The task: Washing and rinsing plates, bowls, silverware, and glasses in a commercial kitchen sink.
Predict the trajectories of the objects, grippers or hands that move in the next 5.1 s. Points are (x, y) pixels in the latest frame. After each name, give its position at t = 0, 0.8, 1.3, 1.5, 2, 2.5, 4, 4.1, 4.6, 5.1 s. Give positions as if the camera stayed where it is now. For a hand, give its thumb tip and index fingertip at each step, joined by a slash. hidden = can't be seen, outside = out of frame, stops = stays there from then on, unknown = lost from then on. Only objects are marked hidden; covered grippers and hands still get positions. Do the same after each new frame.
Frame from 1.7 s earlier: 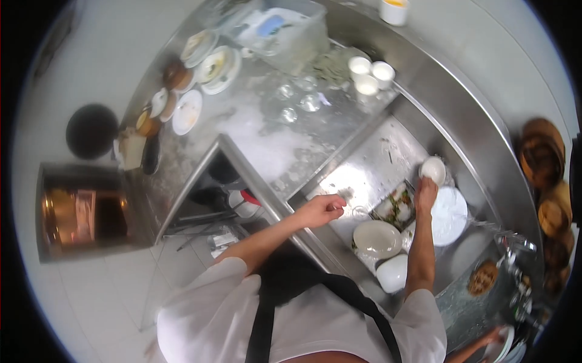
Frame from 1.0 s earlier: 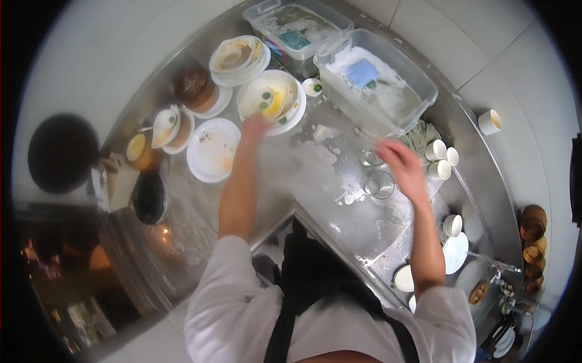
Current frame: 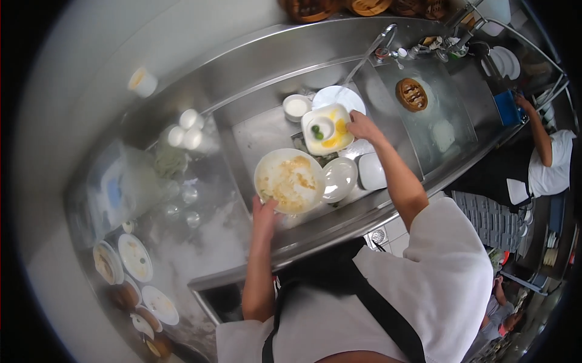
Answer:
large round white bowl: (289, 181) (272, 138) (272, 138) (272, 138) (272, 138) (272, 138) (272, 138) (261, 148) (329, 133) (343, 111)
square white dish: (327, 129) (339, 107) (336, 111) (336, 111) (336, 111) (353, 105) (383, 170) (375, 174) stops
small white sauce dish: (320, 130) (335, 104) (339, 98) (342, 96) (106, 175) hidden hidden hidden hidden hidden
left hand: (276, 200)/(267, 189) (302, 170)/(296, 167) (312, 168)/(308, 161) (300, 192)/(293, 185) (291, 197)/(283, 188) (342, 134)/(336, 129) (272, 161)/(267, 170) (266, 165)/(263, 168) (322, 137)/(316, 137) (331, 104)/(322, 107)
right hand: (343, 126)/(342, 122) (339, 106)/(341, 107) (342, 101)/(347, 98) (341, 102)/(340, 91) (156, 168)/(157, 161) (348, 104)/(348, 103) (381, 154)/(380, 155) (375, 160)/(372, 160) (348, 107)/(345, 110) (347, 118)/(343, 113)

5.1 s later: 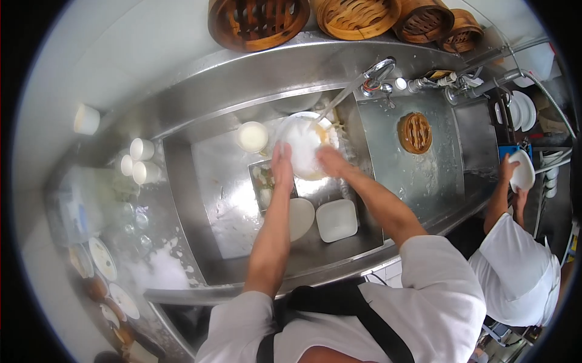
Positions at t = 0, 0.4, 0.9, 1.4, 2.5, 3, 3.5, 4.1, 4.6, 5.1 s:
large round white bowl: (306, 147) (307, 149) (242, 182) (211, 164) stops
round white plate: (124, 300) (124, 300) (124, 300) (116, 309) (107, 260) (108, 275) (116, 299) (219, 252) (210, 224) (301, 157)
round white plate: (314, 132) (314, 132) (314, 132) (314, 132) (314, 132) (314, 132) (314, 132) (300, 143) (311, 178) (328, 171)
left hand: (288, 144)/(281, 140) (281, 152)/(282, 151) (232, 201)/(228, 199) (131, 304)/(133, 308) (111, 273)/(113, 274) (120, 288)/(117, 284) (128, 323)/(122, 309) (219, 289)/(213, 266) (200, 254)/(200, 241) (271, 166)/(277, 156)
right hand: (310, 155)/(307, 147) (309, 165)/(307, 160) (331, 100)/(325, 97) (258, 131)/(252, 129) (228, 210)/(234, 203) (217, 255)/(218, 247) (306, 118)/(301, 116) (306, 161)/(319, 159) (312, 174)/(323, 172) (318, 123)/(319, 112)

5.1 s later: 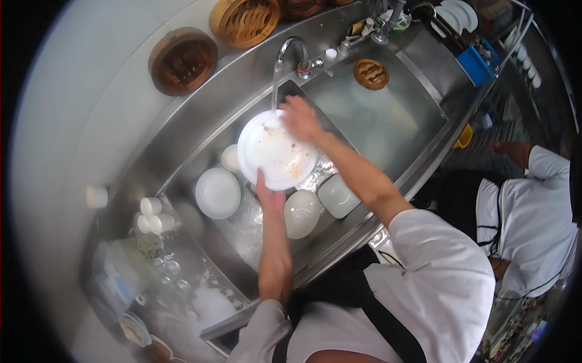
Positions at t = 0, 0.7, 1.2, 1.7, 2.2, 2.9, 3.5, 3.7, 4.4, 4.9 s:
round white plate: (277, 150) (269, 152) (286, 148) (317, 177) (268, 159) (302, 167) (285, 137) (280, 147) hidden hidden
round white plate: hidden hidden hidden (262, 148) (251, 160) (236, 177) (248, 143) (251, 137) (280, 142) (240, 162)
round white plate: (291, 153) (288, 137) stops
left hand: (260, 170)/(264, 161) (252, 164)/(252, 161) (262, 162)/(266, 159) (252, 159)/(249, 157) (270, 156)/(275, 154) (230, 192)/(224, 185) (267, 149)/(266, 151) (250, 158)/(251, 156) (254, 154)/(255, 151) (229, 157)/(232, 156)
right hand: (282, 118)/(280, 110) (271, 169)/(266, 161) (305, 131)/(308, 121) (333, 178)/(339, 169) (287, 114)/(288, 111) (319, 169)/(329, 162) (304, 116)/(312, 110) (300, 133)/(307, 126) (279, 134)/(277, 124) (285, 139)/(288, 130)

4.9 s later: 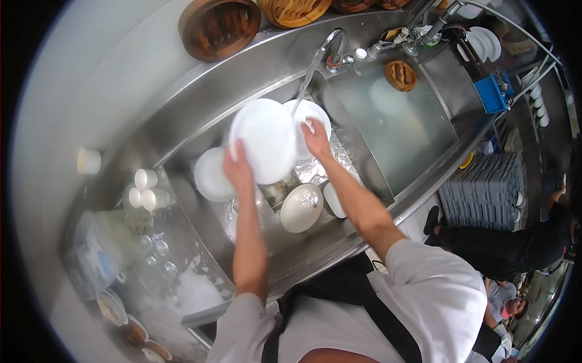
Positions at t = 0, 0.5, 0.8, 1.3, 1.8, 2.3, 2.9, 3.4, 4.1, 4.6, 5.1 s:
round white plate: (264, 141) (291, 133) (333, 133) (307, 172) (309, 123) (316, 159) (330, 152) (307, 129) (322, 136) (331, 171) (323, 160)
round white plate: (307, 127) (307, 127) (307, 127) (272, 136) (267, 138) (260, 142) (292, 125) (287, 130) (280, 137) (270, 133) (300, 122)
left hand: (248, 133)/(250, 133) (272, 136)/(275, 136) (277, 145)/(274, 152) (278, 124)/(272, 122) (281, 138)/(293, 133) (247, 163)/(241, 153) (278, 139)/(278, 136) (280, 142)/(276, 138) (271, 145)/(266, 138) (252, 136)/(248, 137) (295, 136)/(279, 131)
right hand: (307, 126)/(310, 118) (303, 142)/(301, 134) (342, 137)/(347, 126) (342, 167)/(352, 162) (325, 114)/(335, 106) (329, 169)/(338, 161) (351, 167)/(360, 161) (333, 125)/(342, 120) (340, 143)/(353, 142) (344, 176)/(354, 171) (339, 163)/(346, 156)

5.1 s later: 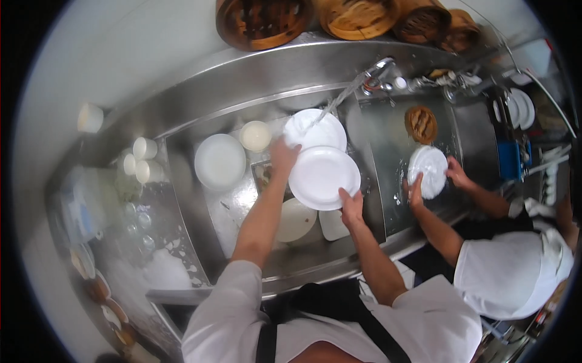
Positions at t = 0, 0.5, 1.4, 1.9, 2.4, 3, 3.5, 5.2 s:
round white plate: hidden hidden (189, 246) (166, 255) (166, 255) (166, 257) (163, 231) (235, 223)
round white plate: (325, 178) (332, 158) hidden hidden hidden hidden (166, 255) (166, 255)
round white plate: (314, 133) (326, 136) hidden hidden hidden hidden hidden hidden
blue sponge: (85, 218) (85, 218) (85, 218) (85, 218) (85, 218) (90, 203) (154, 211) (269, 175)
pair of clear drinking glasses: (141, 230) (141, 230) (133, 249) (113, 250) (112, 246) (111, 241) stops
pair of clear drinking glasses: (137, 211) (137, 211) (137, 211) (138, 208) (107, 247) (122, 245) stops
left hand: (304, 146)/(290, 136) (314, 146)/(296, 136) (129, 238)/(128, 229) (107, 244)/(107, 237) (106, 256)/(102, 250) (157, 269)/(152, 269) (137, 235)/(138, 224) (214, 205)/(218, 198)
right hand: (340, 186)/(349, 180) (346, 149)/(338, 149) (196, 250)/(200, 234) (133, 203)/(130, 203) (105, 248)/(106, 249) (95, 204)/(89, 200) (154, 222)/(154, 214) (267, 204)/(263, 194)

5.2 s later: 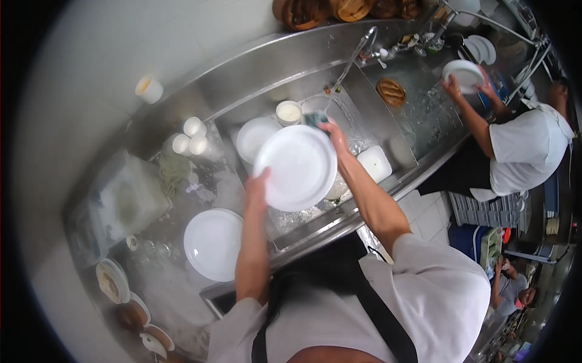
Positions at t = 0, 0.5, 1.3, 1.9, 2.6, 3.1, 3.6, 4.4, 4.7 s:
round white plate: (296, 168) (338, 136) (331, 116) (331, 116) (331, 116) (331, 116) hidden hidden hidden
round white plate: (218, 244) (218, 244) (211, 246) (226, 196) (253, 142) (314, 170) (321, 121) stops
round white plate: hidden hidden hidden (218, 248) (218, 248) (218, 248) (220, 260) (234, 201) (244, 187)
blue sponge: (316, 119) (353, 162) (210, 268) (220, 212) (250, 115) (263, 156) (271, 183) (237, 148) hidden
left hand: (268, 169)/(268, 167) (274, 181)/(254, 170) (192, 270)/(191, 271) (212, 212)/(208, 206) (218, 153)/(215, 149) (278, 175)/(271, 171) (216, 285)/(206, 289) (210, 216)/(212, 209) (221, 210)/(214, 203)
right hand: (319, 143)/(313, 137) (347, 145)/(348, 150) (214, 263)/(205, 257) (255, 176)/(239, 178) (251, 136)/(244, 126) (333, 165)/(321, 164) (265, 188)/(269, 186) (231, 173)/(226, 168) (266, 183)/(256, 170)

